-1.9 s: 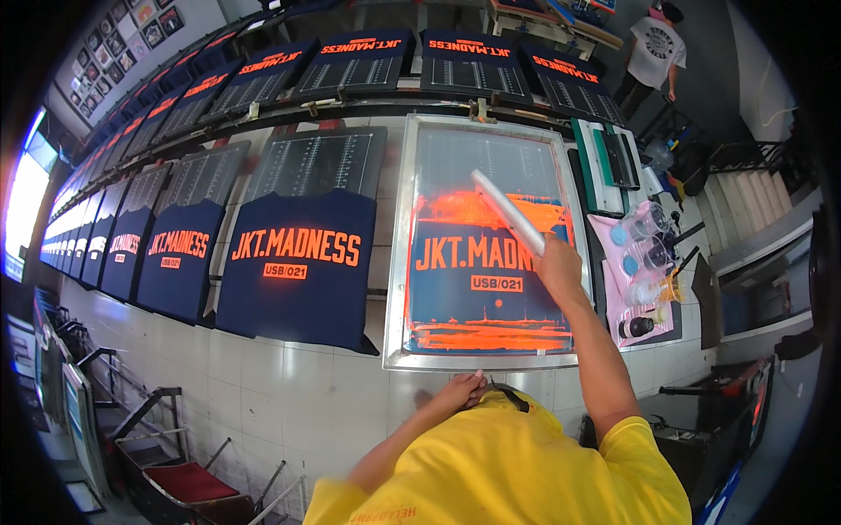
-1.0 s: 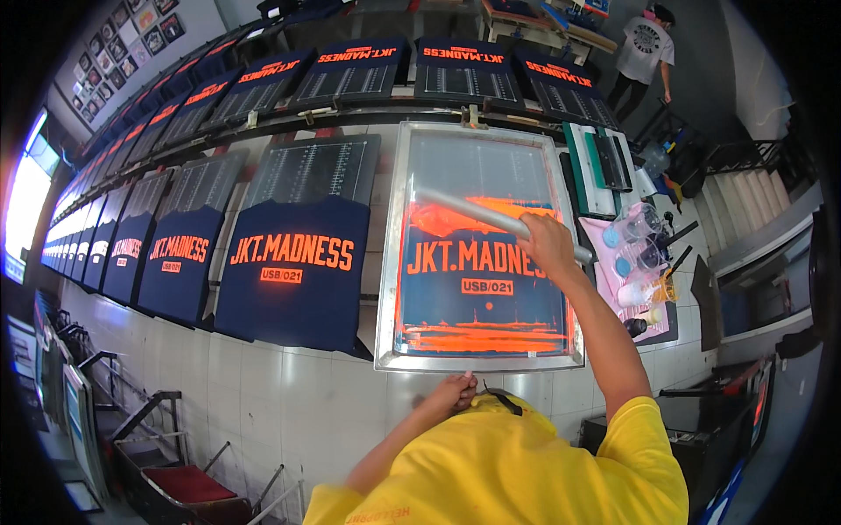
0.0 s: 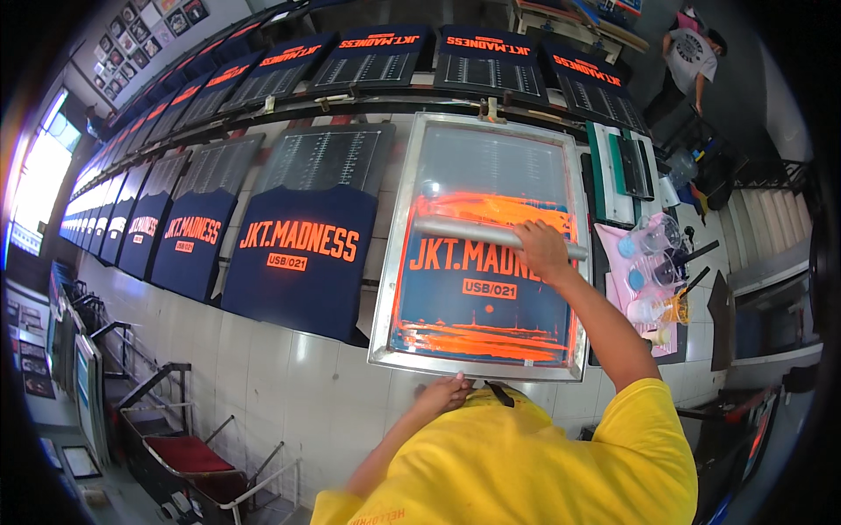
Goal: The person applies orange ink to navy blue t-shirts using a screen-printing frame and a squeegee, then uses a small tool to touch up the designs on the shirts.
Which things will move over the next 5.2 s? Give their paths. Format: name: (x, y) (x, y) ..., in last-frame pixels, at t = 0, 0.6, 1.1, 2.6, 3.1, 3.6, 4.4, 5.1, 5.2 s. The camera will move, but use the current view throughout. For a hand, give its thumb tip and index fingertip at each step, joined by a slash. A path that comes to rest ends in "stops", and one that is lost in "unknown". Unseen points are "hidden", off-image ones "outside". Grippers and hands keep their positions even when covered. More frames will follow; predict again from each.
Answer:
aluminium squeegee: (501, 236) (502, 223) (496, 228) (501, 318) (491, 357) (487, 355) (484, 357) (486, 355) (491, 343)
left hand: (462, 371)/(465, 388) (471, 375)/(467, 395) (471, 376)/(466, 394) (464, 375)/(459, 398) (465, 380)/(466, 390) (437, 394)/(437, 399) (360, 327)/(357, 322) (400, 367)/(418, 342) (403, 350)/(421, 330)
right hand: (517, 245)/(518, 232) (519, 231)/(520, 222) (513, 241)/(515, 230) (524, 328)/(525, 315) (498, 386)/(508, 362) (569, 342)/(577, 329) (582, 335)/(583, 326) (557, 384)/(554, 357) (560, 367)/(559, 349)

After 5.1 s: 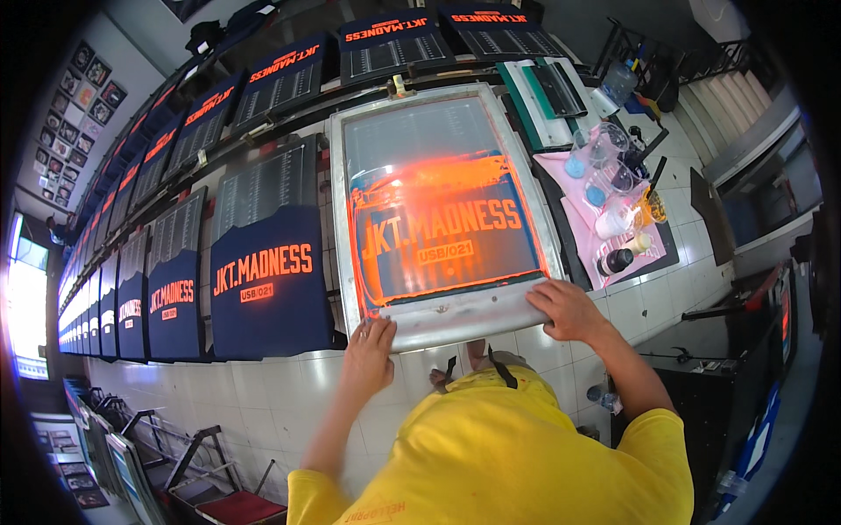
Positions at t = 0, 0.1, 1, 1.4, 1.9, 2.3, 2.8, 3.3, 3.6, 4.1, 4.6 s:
aluminium squeegee: (463, 316) (463, 304) (465, 301) (466, 303) (446, 202) (441, 223) (453, 315) (435, 226) (428, 195) (433, 197) (456, 316)
left hand: (385, 355)/(392, 324) (382, 337)/(392, 313) (385, 326)/(393, 305) (387, 329)/(396, 306) (375, 226)/(380, 210) (358, 250)/(368, 233) (374, 339)/(384, 320) (360, 253)/(369, 234) (352, 216)/(362, 207) (345, 226)/(355, 209) (379, 345)/(389, 323)
right hand: (547, 323)/(533, 297) (544, 305)/(536, 288) (546, 296)/(541, 287) (543, 293)/(537, 283) (516, 196)/(511, 184) (521, 215)/(514, 203) (535, 304)/(527, 295) (511, 224)/(505, 211) (504, 189)/(502, 182) (522, 190)/(517, 180) (532, 311)/(529, 300)

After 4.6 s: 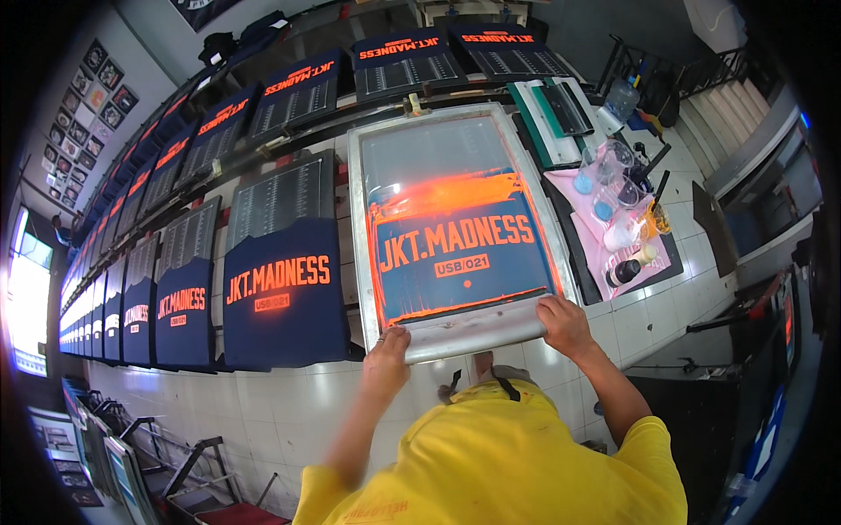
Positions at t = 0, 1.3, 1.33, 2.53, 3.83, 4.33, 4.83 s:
aluminium squeegee: (473, 328) (475, 336) (475, 336) (359, 375) (300, 359) (297, 359) (272, 363)
aluminium screen-printing frame: (449, 220) (451, 221) (451, 221) (328, 253) (276, 257) (277, 258) (262, 270)
left hand: (396, 357)/(407, 335) (363, 326)/(366, 329) (362, 326)/(365, 329) (262, 354)/(268, 353) (225, 339)/(231, 341) (229, 338)/(232, 347) (241, 390)/(250, 400)
right hand: (546, 323)/(543, 311) (572, 279)/(571, 276) (572, 278)/(570, 276) (479, 313)/(480, 327) (396, 310)/(397, 321) (383, 309)/(387, 316) (305, 374)/(300, 351)

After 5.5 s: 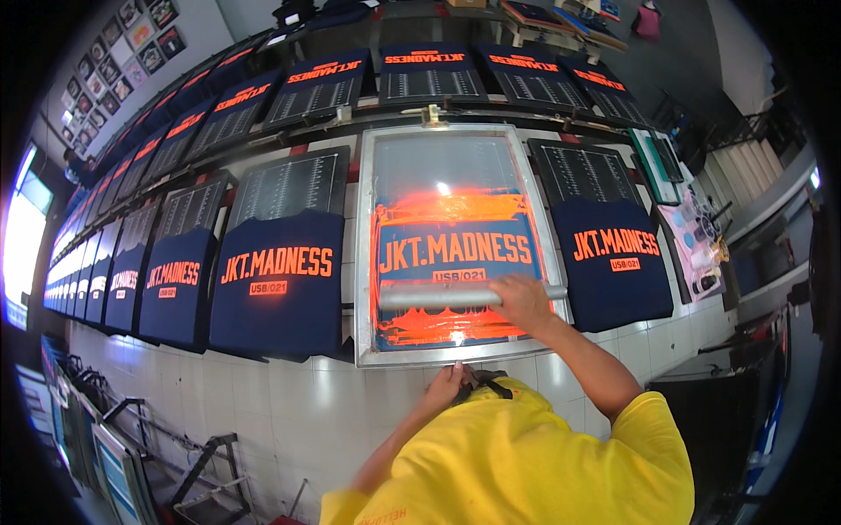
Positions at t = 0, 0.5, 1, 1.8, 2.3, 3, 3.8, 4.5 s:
aluminium squeegee: (470, 295) (469, 213) (469, 242) (455, 226) (456, 283) (479, 333) (477, 329) (464, 324)
left hand: (460, 361)/(467, 376) (454, 371)/(456, 388) (457, 368)/(459, 378) (463, 366)/(463, 377) (462, 366)/(463, 377) (458, 367)/(461, 371) (455, 371)/(454, 378) (396, 346)/(403, 326)
right hand: (493, 303)/(493, 289) (485, 220)/(484, 207) (488, 252)/(491, 242) (470, 236)/(473, 225) (478, 290)/(477, 279) (501, 339)/(504, 325) (501, 329)/(500, 325) (524, 330)/(518, 310)

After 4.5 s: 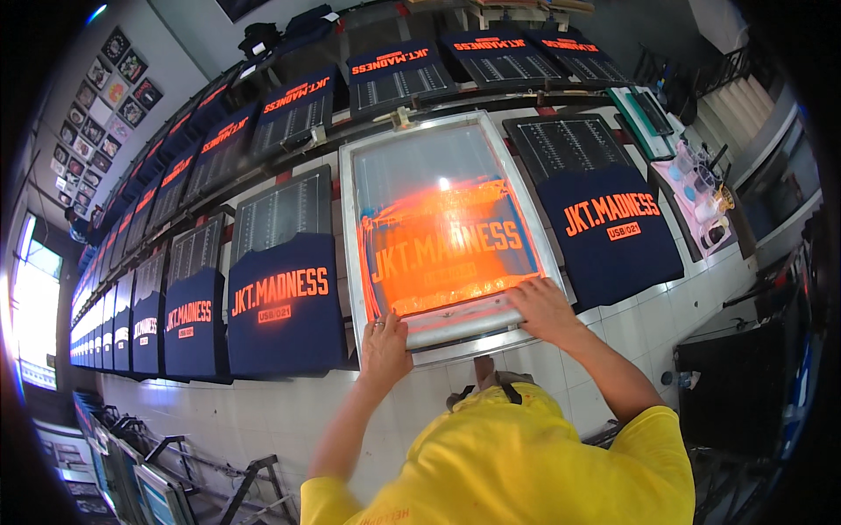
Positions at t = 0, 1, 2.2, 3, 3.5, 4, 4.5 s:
aluminium squeegee: (463, 319) (458, 254) (460, 333) (429, 215) (441, 247) (464, 335) (466, 339)
left hand: (399, 350)/(403, 329) (388, 283)/(395, 264) (384, 356)/(394, 338) (360, 237)/(368, 229) (361, 272)/(371, 255) (392, 364)/(401, 342) (378, 352)/(364, 333)
right hand: (526, 316)/(516, 298) (523, 250)/(520, 238) (530, 319)/(526, 311) (497, 205)/(495, 198) (522, 236)/(519, 228) (527, 338)/(529, 321) (555, 299)/(561, 285)

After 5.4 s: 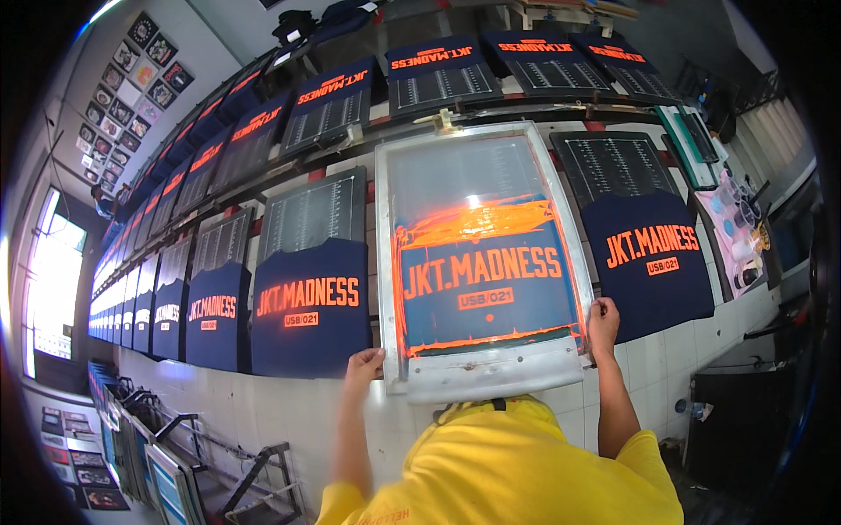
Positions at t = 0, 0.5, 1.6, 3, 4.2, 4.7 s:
aluminium squeegee: (494, 370) (498, 369) (331, 377) (326, 373) (310, 374) (307, 364)
aluminium screen-printing frame: (477, 249) (481, 243) (333, 271) (330, 271) (316, 277) (322, 273)
left hand: (382, 350)/(388, 352) (381, 347)/(385, 345) (257, 352)/(263, 352) (257, 346)/(258, 353) (245, 353)/(250, 353) (310, 389)/(329, 390)
right hand: (596, 303)/(594, 304) (604, 302)/(602, 315) (426, 335)/(425, 347) (411, 328)/(413, 333) (368, 349)/(371, 332) (328, 378)/(318, 363)

